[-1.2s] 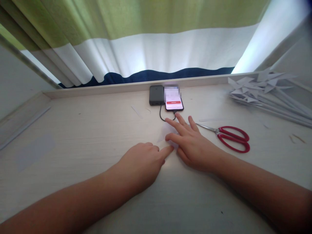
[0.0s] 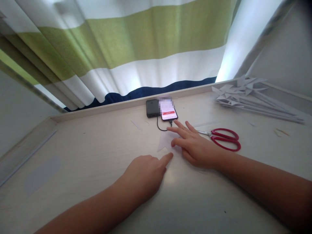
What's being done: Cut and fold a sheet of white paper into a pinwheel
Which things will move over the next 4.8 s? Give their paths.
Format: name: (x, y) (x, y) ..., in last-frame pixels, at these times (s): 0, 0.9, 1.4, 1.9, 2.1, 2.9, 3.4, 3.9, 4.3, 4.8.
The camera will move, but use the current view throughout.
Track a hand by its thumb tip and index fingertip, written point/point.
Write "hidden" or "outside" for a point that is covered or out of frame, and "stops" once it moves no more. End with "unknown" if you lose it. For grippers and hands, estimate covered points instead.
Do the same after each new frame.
white paper pinwheel sheet: (169, 144) (165, 143) (168, 144) (169, 145) (169, 145) (171, 147) (171, 149) stops
left hand: (163, 168)/(171, 156) (166, 149)/(158, 138) (166, 150)/(163, 138) (167, 151)/(165, 140) (167, 150)/(164, 137) (166, 150)/(170, 148) (167, 150)/(171, 147) (167, 150)/(169, 149) stops
right hand: (182, 150)/(174, 149) (186, 151)/(172, 153) (188, 152)/(172, 152) (187, 152)/(171, 152) (187, 153)/(172, 152) (187, 155)/(171, 152) stops

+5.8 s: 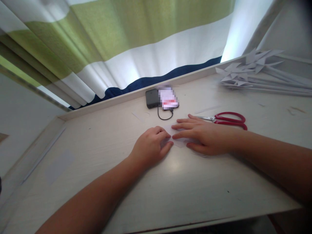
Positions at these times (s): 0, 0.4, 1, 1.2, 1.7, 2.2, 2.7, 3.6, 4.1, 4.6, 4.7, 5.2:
left hand: (172, 143)/(172, 139) (171, 142)/(171, 139) (163, 136)/(166, 135) (164, 139)/(168, 139) (164, 141)/(162, 146) (164, 141)/(162, 146) (165, 140)/(165, 141) (167, 142)/(166, 142) (165, 141)/(167, 142) (165, 140)/(168, 141) (165, 141)/(169, 142) (163, 142)/(166, 144)

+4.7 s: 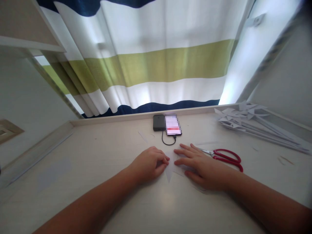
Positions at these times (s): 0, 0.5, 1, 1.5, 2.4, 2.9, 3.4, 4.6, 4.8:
left hand: (167, 166)/(170, 168) (164, 167)/(166, 169) (164, 173)/(168, 171) (165, 163)/(169, 162) (164, 161)/(165, 152) (164, 157)/(164, 153) (165, 156)/(164, 152) (168, 163)/(168, 150) (168, 163)/(169, 153)
right hand: (188, 173)/(174, 165) (187, 173)/(174, 165) (185, 177)/(175, 166) (184, 176)/(175, 165) (186, 178)/(174, 164) (186, 179)/(174, 165) (186, 181)/(173, 166) (185, 174)/(172, 169) (184, 184)/(172, 169)

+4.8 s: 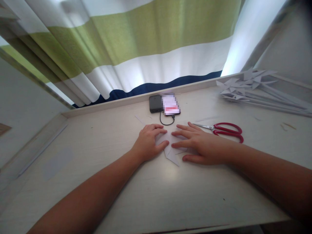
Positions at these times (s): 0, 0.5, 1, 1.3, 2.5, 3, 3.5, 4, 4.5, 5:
white paper pinwheel sheet: (169, 144) (170, 144) (170, 145) (170, 145) (174, 148) stops
left hand: (167, 142)/(168, 133) (167, 141)/(167, 131) (166, 140)/(167, 132) (165, 139)/(165, 128) (168, 146)/(172, 146) (169, 146)/(174, 145) (168, 146)/(173, 145) (169, 146)/(174, 145) (168, 146)/(173, 143) (169, 148)/(171, 144)

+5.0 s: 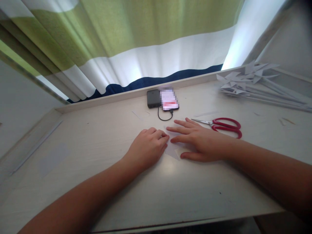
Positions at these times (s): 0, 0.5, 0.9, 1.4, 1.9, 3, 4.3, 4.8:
right hand: (183, 158)/(170, 143) (178, 159)/(169, 143) (177, 158)/(170, 145) (178, 161)/(168, 146) (176, 156)/(168, 142) (177, 156)/(170, 141) (180, 151)/(171, 135) (180, 139)/(178, 128)

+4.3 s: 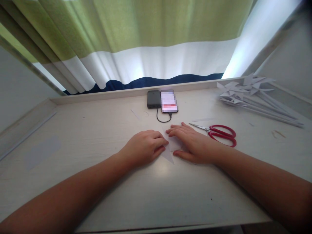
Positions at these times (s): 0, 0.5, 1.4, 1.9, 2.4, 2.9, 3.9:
left hand: (164, 148)/(168, 145) (165, 148)/(168, 145) (167, 150)/(173, 148) (168, 151)/(174, 149) (168, 150)/(174, 149) (167, 151)/(172, 148) (166, 152)/(177, 144)
right hand: (175, 154)/(168, 137) (177, 142)/(175, 131) (174, 134)/(170, 128) (175, 134)/(169, 130) (178, 140)/(176, 141) (182, 145)/(173, 144) (185, 135)/(180, 133)

